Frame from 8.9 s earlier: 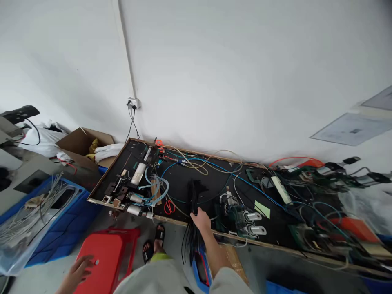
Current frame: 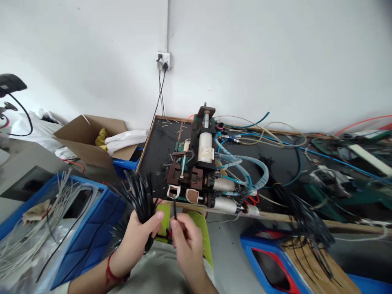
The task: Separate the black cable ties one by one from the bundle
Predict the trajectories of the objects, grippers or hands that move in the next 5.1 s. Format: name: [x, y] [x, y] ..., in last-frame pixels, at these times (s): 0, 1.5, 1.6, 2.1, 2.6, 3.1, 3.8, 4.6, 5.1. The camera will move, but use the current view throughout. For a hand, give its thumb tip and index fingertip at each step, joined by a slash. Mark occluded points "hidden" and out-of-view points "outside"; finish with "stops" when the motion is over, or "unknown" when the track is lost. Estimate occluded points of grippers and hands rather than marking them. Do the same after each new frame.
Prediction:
bundle of black cable ties: [143, 208] [143, 202] [143, 202] [145, 201] [144, 202] [144, 201] [143, 203] [142, 212] [156, 214]
single black cable tie: [175, 212] [184, 210] [184, 210] [183, 208] [183, 208] [182, 208] [181, 208] [176, 222] [191, 267]
left hand: [163, 209]/[162, 207] [165, 204]/[159, 201] [166, 205]/[159, 201] [168, 204]/[161, 202] [168, 205]/[161, 202] [168, 205]/[161, 201] [159, 204]/[160, 211] [164, 216]/[161, 227] [176, 220]/[175, 238]
right hand: [173, 220]/[168, 225] [184, 216]/[185, 230] [185, 215]/[184, 229] [185, 214]/[185, 226] [185, 214]/[184, 225] [185, 214]/[183, 225] [183, 213]/[182, 223] [176, 238]/[163, 250] [192, 245]/[192, 264]

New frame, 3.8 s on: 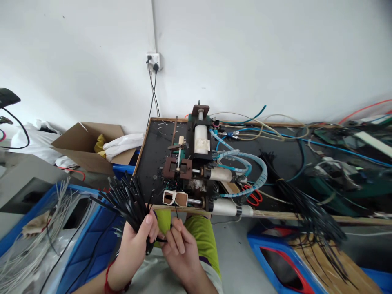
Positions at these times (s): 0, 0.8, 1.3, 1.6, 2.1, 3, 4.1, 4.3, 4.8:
bundle of black cable ties: [134, 212] [134, 222] [149, 224] [148, 221] [143, 217] [131, 199] [138, 199] [141, 200] [132, 198]
single black cable tie: [176, 214] [171, 231] [189, 279] [172, 284] hidden hidden hidden hidden hidden
single black cable tie: hidden hidden hidden [168, 223] [179, 212] [179, 213] [165, 224] [163, 224] [180, 213]
left hand: [151, 212]/[153, 220] [157, 226]/[155, 237] [170, 229]/[170, 249] [167, 229]/[162, 240] [164, 222]/[163, 225] [149, 196]/[147, 195] [155, 199]/[147, 211] [157, 204]/[151, 213] [150, 196]/[147, 205]
right hand: [179, 220]/[179, 230] [170, 249]/[158, 262] [189, 254]/[190, 274] [172, 221]/[168, 232] [174, 217]/[171, 222] [181, 217]/[179, 235] [174, 231]/[164, 250] [171, 233]/[162, 250] [180, 221]/[177, 234]

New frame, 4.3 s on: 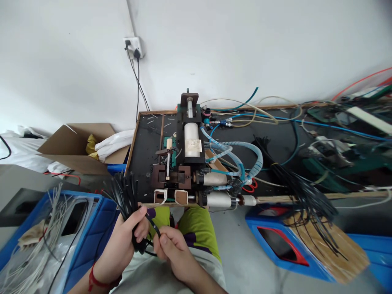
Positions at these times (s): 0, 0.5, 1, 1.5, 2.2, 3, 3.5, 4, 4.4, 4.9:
bundle of black cable ties: [129, 204] [117, 204] [118, 207] [118, 206] [121, 215] [138, 223] [128, 214] [132, 210] [122, 204] [120, 206]
single black cable tie: [154, 226] [172, 212] [169, 211] [168, 211] [167, 212] hidden hidden hidden hidden hidden
single black cable tie: hidden hidden hidden hidden hidden [158, 222] [154, 219] [157, 223] [155, 227] [168, 212]
left hand: [147, 206]/[142, 216] [137, 200]/[135, 209] [137, 202]/[137, 210] [135, 200]/[135, 206] [140, 210]/[141, 221] [160, 227]/[158, 239] [149, 214]/[147, 224] [153, 211]/[149, 218] [140, 198]/[140, 203] [140, 200]/[140, 205]
right hand: [163, 235]/[156, 252] [172, 221]/[170, 235] [170, 216]/[167, 228] [169, 214]/[167, 228] [170, 216]/[162, 228] [162, 233]/[160, 225] [154, 226]/[151, 238] [156, 226]/[149, 236] [161, 236]/[156, 253] [169, 221]/[168, 233]

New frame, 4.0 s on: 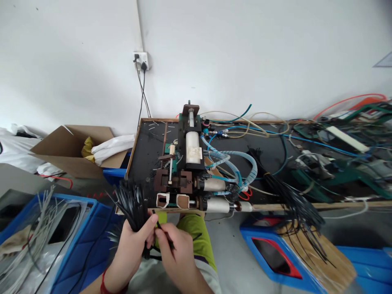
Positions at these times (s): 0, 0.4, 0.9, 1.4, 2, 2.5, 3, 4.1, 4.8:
bundle of black cable ties: [135, 212] [126, 205] [125, 208] [128, 206] [127, 211] [127, 226] [144, 228] [124, 209] [125, 208]
single black cable tie: [160, 226] [158, 229] [170, 216] [170, 215] [171, 217] [180, 233] hidden hidden hidden
single black cable tie: hidden hidden hidden hidden hidden hidden [168, 227] [173, 212] [169, 211]
left hand: [156, 213]/[151, 221] [144, 200]/[143, 205] [145, 202]/[143, 208] [143, 203]/[146, 205] [149, 209]/[147, 224] [149, 222]/[148, 239] [168, 237]/[163, 243] [144, 203]/[142, 208] [141, 204]/[142, 208]
right hand: [158, 229]/[152, 239] [164, 239]/[158, 256] [171, 224]/[170, 236] [173, 222]/[171, 235] [172, 221]/[166, 233] [177, 245]/[177, 263] [164, 231]/[161, 237] [175, 217]/[173, 229] [171, 212]/[168, 223]

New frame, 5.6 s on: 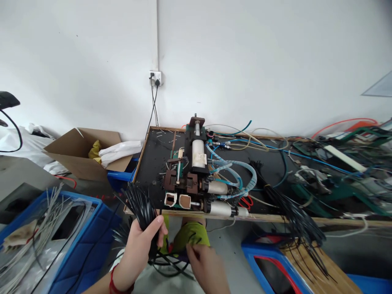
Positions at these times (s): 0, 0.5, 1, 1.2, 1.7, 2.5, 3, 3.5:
bundle of black cable ties: [145, 214] [147, 218] [141, 206] [141, 202] [140, 199] [140, 206] [154, 220] [145, 215]
single black cable tie: hidden [194, 214] [165, 227] [181, 213] [178, 209] [178, 208] hidden hidden
left hand: [163, 214]/[162, 225] [168, 219]/[168, 229] [162, 205]/[158, 214] [159, 199]/[158, 200] [154, 197]/[156, 200] [158, 204]/[157, 213] [172, 223]/[169, 233] [165, 214]/[166, 227]
right hand: [182, 242]/[195, 264] [193, 216]/[184, 223] [169, 232]/[164, 251] [183, 219]/[178, 233] [179, 209]/[177, 220] [178, 213]/[169, 222] [194, 231]/[192, 245] [193, 224]/[184, 229]

